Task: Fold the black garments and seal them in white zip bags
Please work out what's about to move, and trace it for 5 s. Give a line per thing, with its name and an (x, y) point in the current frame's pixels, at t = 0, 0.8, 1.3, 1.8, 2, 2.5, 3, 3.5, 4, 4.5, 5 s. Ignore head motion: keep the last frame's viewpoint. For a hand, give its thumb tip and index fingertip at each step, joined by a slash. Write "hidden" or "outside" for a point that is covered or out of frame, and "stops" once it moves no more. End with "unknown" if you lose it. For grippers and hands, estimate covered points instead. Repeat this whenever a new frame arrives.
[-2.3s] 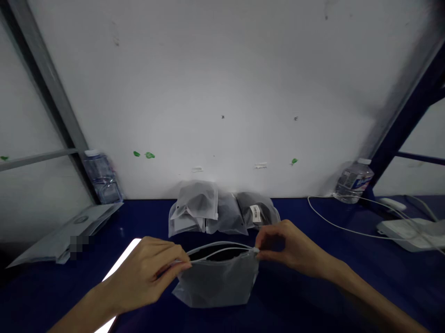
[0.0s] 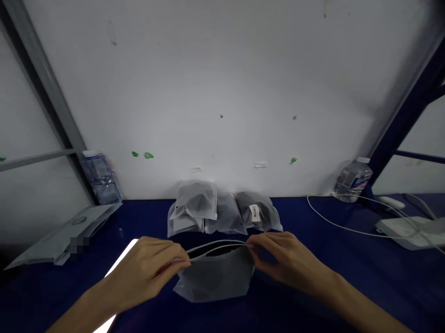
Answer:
frosted white zip bag: (215, 274) (216, 272) (213, 271) (214, 273) (214, 273) (214, 274) (211, 279) (209, 284) (219, 280) (221, 273) (215, 265)
black garment: (221, 252) (223, 251) (220, 251) (218, 250) (217, 250) (217, 251) (215, 257) (209, 260) (222, 252) (226, 260) (233, 224)
left hand: (186, 260)/(187, 266) (184, 258)/(186, 264) (183, 255)/(182, 263) (185, 258)/(186, 264) (185, 259)/(186, 264) (183, 258)/(186, 265) (185, 264)/(178, 269) (185, 266)/(177, 262) (184, 284)/(176, 265) (179, 260)/(175, 270) (175, 267)/(165, 278)
right hand: (254, 249)/(247, 248) (254, 251)/(253, 252) (255, 248)/(258, 252) (254, 250)/(253, 246) (255, 248)/(252, 243) (255, 244)/(255, 245) (242, 268)/(244, 277) (227, 265)/(212, 251) (235, 244)/(236, 247) (244, 232)/(250, 238) (259, 215)/(264, 218)

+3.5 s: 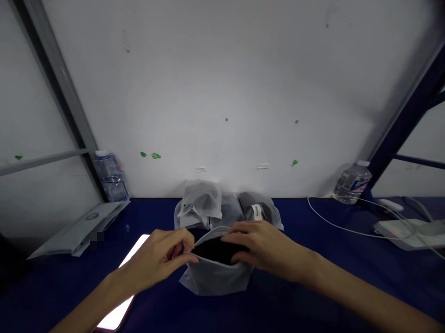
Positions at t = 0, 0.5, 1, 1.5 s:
frosted white zip bag: (217, 273) (226, 269) (228, 264) (222, 258)
black garment: (217, 253) (229, 245) (232, 253) (238, 221)
left hand: (196, 257)/(188, 254) (194, 273)/(187, 257) (189, 252)/(185, 261) (186, 258)/(177, 267)
right hand: (233, 257)/(220, 245) (241, 238)/(242, 241) (248, 228)/(254, 233) (263, 213)/(267, 216)

